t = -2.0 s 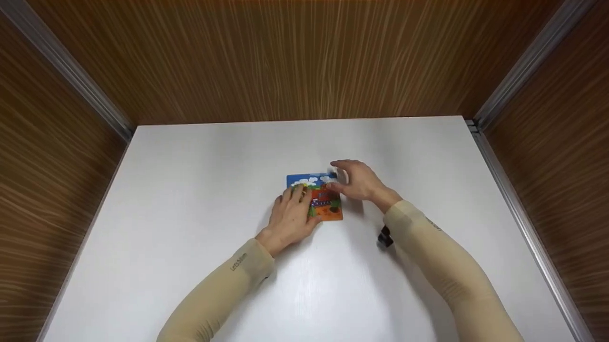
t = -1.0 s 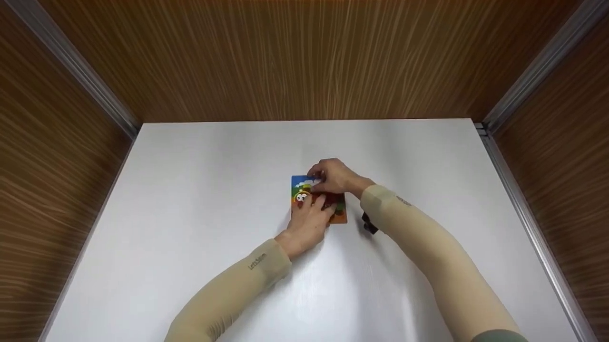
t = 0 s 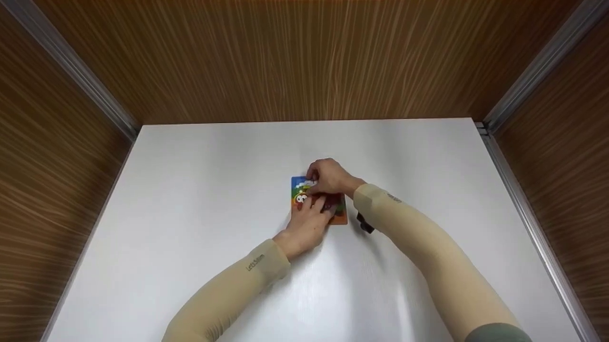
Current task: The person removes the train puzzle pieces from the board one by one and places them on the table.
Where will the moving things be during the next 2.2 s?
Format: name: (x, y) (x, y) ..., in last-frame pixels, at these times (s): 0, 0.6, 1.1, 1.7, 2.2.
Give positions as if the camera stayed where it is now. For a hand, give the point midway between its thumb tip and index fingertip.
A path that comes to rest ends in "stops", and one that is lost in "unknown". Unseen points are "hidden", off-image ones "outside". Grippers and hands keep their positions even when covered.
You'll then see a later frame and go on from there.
corner puzzle piece with sky and yellow chimney: (303, 186) (302, 185) (303, 183) (309, 178) (324, 176)
right hand: (312, 185) (309, 180) (312, 177) (318, 171) (333, 167)

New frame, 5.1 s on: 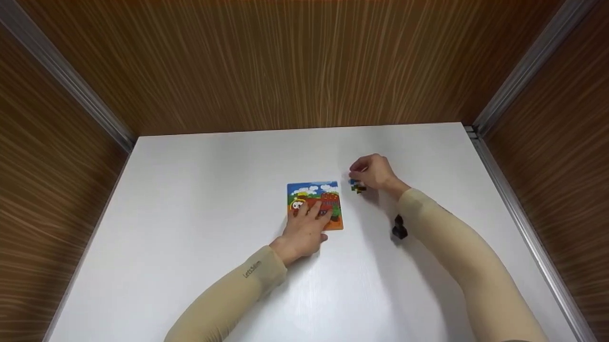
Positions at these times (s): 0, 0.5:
right hand: (355, 171) (335, 176)

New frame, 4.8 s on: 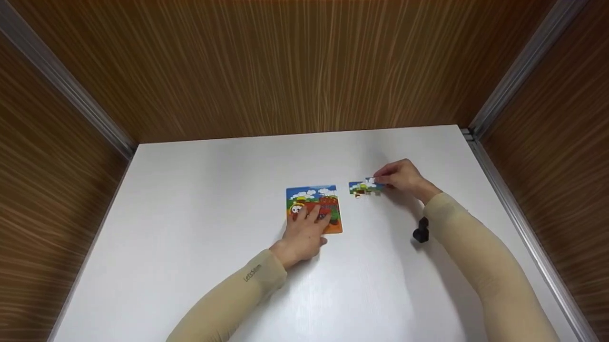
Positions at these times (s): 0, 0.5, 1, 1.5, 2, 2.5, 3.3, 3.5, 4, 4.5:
right hand: (379, 176) (386, 179) (386, 180) (385, 180) (384, 178) (375, 172) (345, 182) (340, 184) (332, 189) (333, 190)

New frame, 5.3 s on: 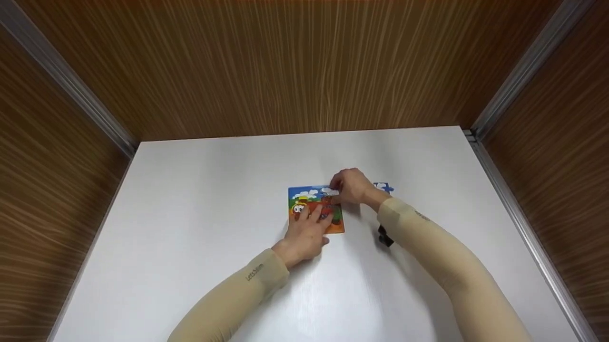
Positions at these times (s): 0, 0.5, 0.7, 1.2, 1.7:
corner puzzle piece with cloud and red train roof: (329, 194) (329, 193) (329, 193) (331, 189) (344, 186)
right hand: (335, 193) (333, 190) (333, 187) (337, 181) (350, 176)

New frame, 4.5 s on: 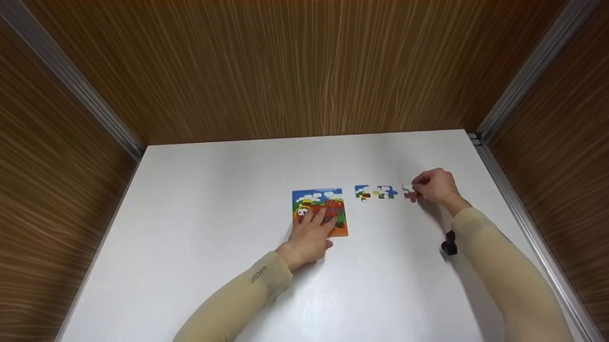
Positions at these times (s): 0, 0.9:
right hand: (418, 184) (406, 176)

